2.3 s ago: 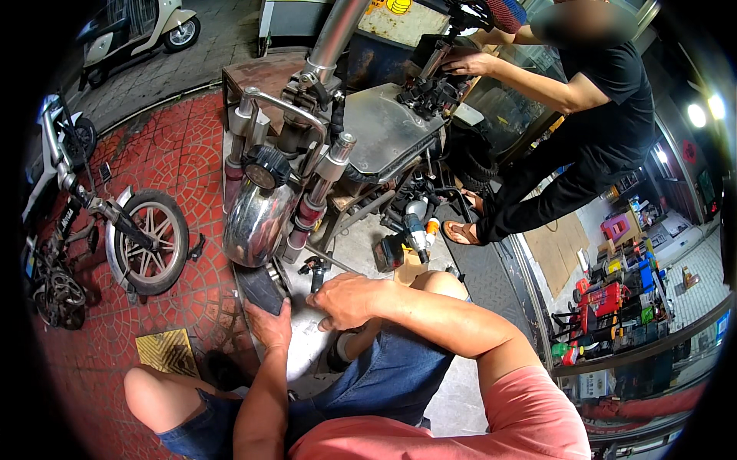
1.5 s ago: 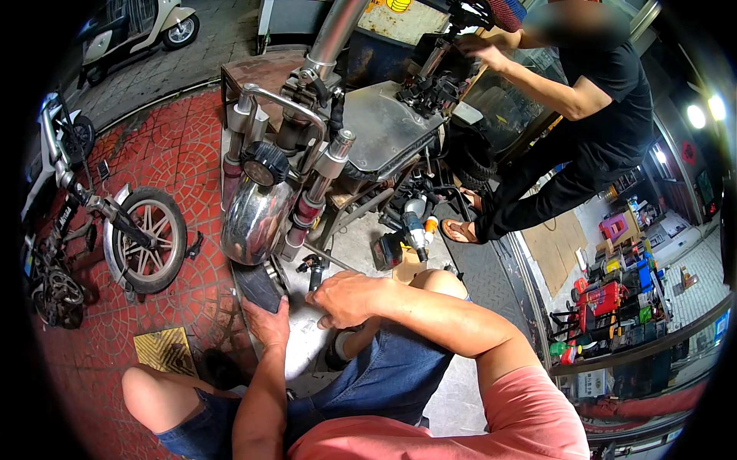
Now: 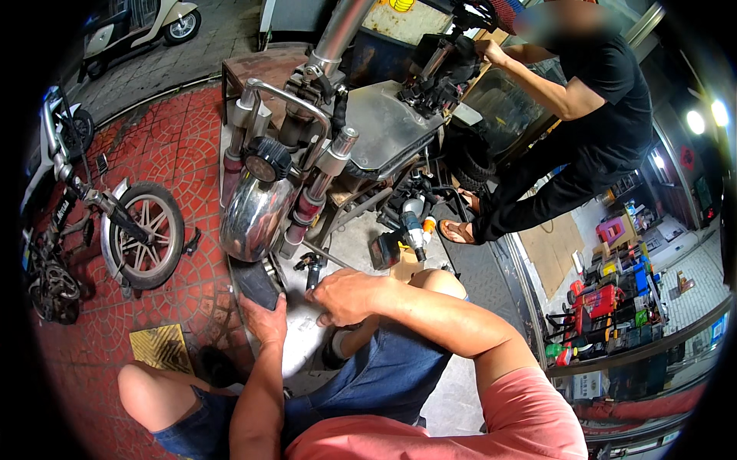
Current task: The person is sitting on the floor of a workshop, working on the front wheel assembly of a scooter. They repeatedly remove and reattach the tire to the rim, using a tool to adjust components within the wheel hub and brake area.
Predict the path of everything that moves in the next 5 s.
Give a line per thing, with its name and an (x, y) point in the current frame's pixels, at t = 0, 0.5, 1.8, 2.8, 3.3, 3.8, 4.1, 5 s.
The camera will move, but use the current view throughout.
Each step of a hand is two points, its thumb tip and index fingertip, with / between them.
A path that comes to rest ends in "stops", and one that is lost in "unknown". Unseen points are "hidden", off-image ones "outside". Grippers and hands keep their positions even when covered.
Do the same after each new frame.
small scooter wheel with black tire: (258, 281) (256, 281) (270, 279) (266, 285) (274, 285) (279, 275) (279, 276) (269, 280)
left hand: (280, 297)/(238, 291) (280, 296)/(238, 290) (267, 296)/(239, 283) (256, 293)/(227, 288) (269, 287)/(236, 280) (291, 296)/(260, 279) (290, 292)/(259, 274) (274, 289)/(241, 274)
right hand: (325, 324)/(319, 300) (324, 324)/(318, 300) (299, 304)/(301, 288) (313, 303)/(308, 288) (318, 304)/(315, 282) stops

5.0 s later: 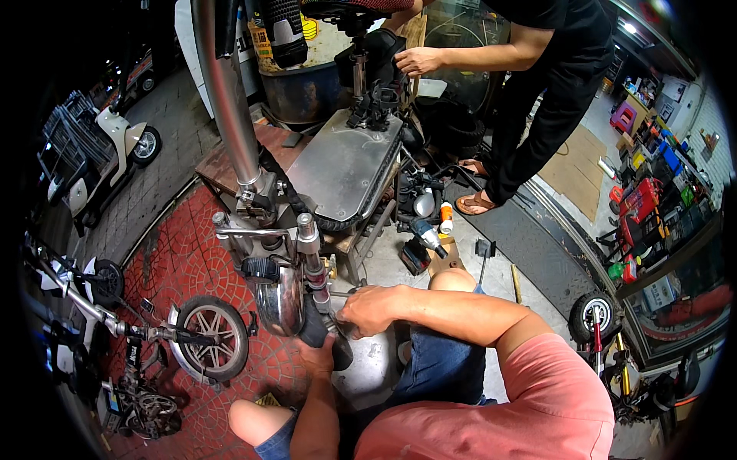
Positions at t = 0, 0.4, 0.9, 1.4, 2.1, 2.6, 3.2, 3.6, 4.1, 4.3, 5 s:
small scooter wheel with black tire: (322, 333) (322, 333) (323, 332) (321, 333) (324, 331) (323, 335) (334, 333) (339, 322) (323, 326) (324, 319) (301, 310)
left hand: (332, 336)/(302, 335) (331, 335)/(301, 335) (332, 334)/(303, 337) (332, 334)/(302, 335) (333, 332)/(303, 334) (324, 330)/(298, 329) (319, 332)/(319, 330) (332, 351)/(343, 350) (327, 352)/(335, 342) (317, 343)/(327, 338) (286, 331)/(297, 324)
right hand: (359, 339)/(353, 322) (358, 338)/(351, 320) (359, 338)/(352, 320) (360, 338)/(353, 320) (361, 338)/(353, 320) (365, 341)/(355, 321) (345, 349)/(360, 330) (336, 337)/(359, 336) (307, 349)/(325, 336) (311, 352)/(325, 338) (296, 331)/(303, 326)

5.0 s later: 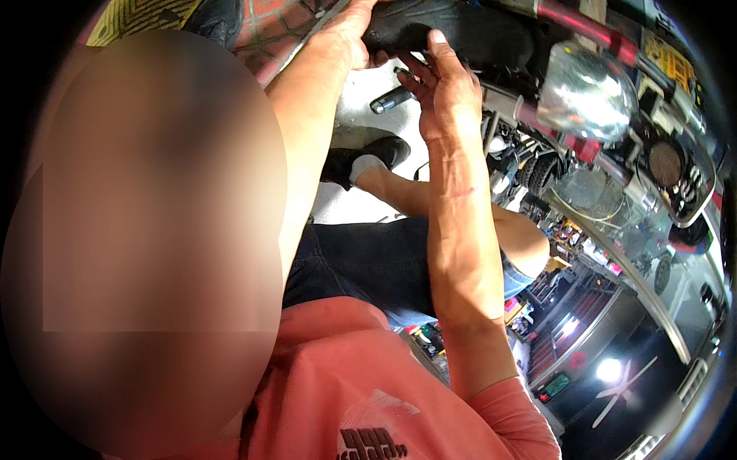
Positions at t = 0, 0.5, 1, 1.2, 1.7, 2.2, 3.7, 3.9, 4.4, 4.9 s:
small scooter wheel with black tire: (449, 34) (433, 36) (435, 22) (428, 18) (429, 14) (431, 25) (336, 40) stops
slim metal hand tool: hidden hidden hidden hidden hidden hidden hidden hidden (465, 69) (496, 76)
left hand: outside/(390, 11) outside/(396, 8) outside/(395, 13) outside/(394, 10) outside/(403, 10) outside/(389, 8) (406, 45)/(400, 35) (418, 97)/(417, 96) (453, 69)/(452, 72) (477, 76)/(476, 79)
right hand: (438, 37)/(426, 40) (417, 198)/(428, 159) (388, 212)/(397, 173) (395, 209)/(407, 171) (403, 219)/(416, 189) (404, 206)/(410, 172) (420, 107)/(406, 106) (434, 105)/(415, 98) (401, 182)/(398, 175) (388, 180)/(381, 164)

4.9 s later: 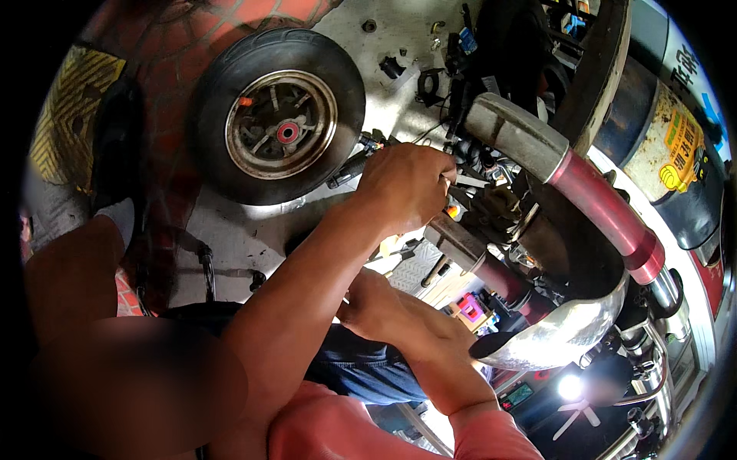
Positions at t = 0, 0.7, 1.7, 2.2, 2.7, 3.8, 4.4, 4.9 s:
left hand: (442, 181)/(441, 181) (444, 181)/(443, 182) (453, 194)/(443, 188) (452, 192)/(438, 183) (455, 197)/(445, 192) (455, 209)/(453, 202) stops

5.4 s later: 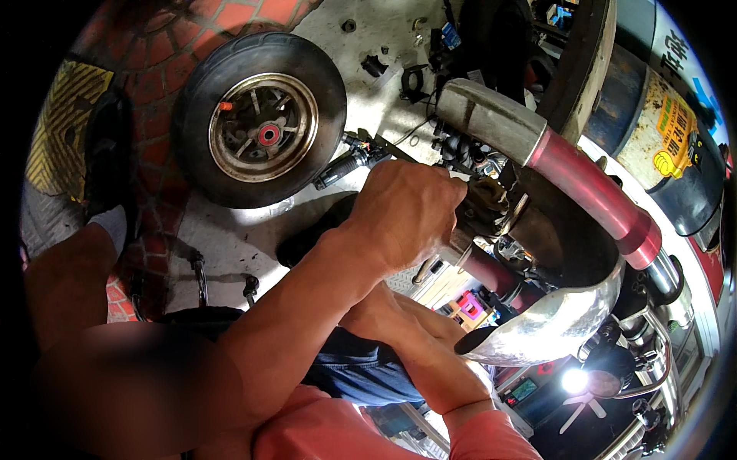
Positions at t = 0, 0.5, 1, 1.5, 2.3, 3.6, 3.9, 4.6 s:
slim metal hand tool: (465, 181) (467, 181) (469, 181) (470, 180) (473, 199) (444, 185) (447, 186) (459, 179)
left hand: (449, 213)/(444, 206) (450, 217)/(448, 209) (448, 211)/(444, 206) (439, 203)/(453, 194) (429, 205)/(450, 197) (425, 190)/(432, 184) (424, 189)/(440, 183) (442, 186)/(445, 180)
right hand: (319, 304)/(316, 280) (321, 306)/(312, 280) (320, 301)/(315, 272) (324, 289)/(320, 272) (327, 288)/(324, 272) (326, 282)/(324, 267) (327, 283)/(322, 265) (332, 283)/(328, 265)

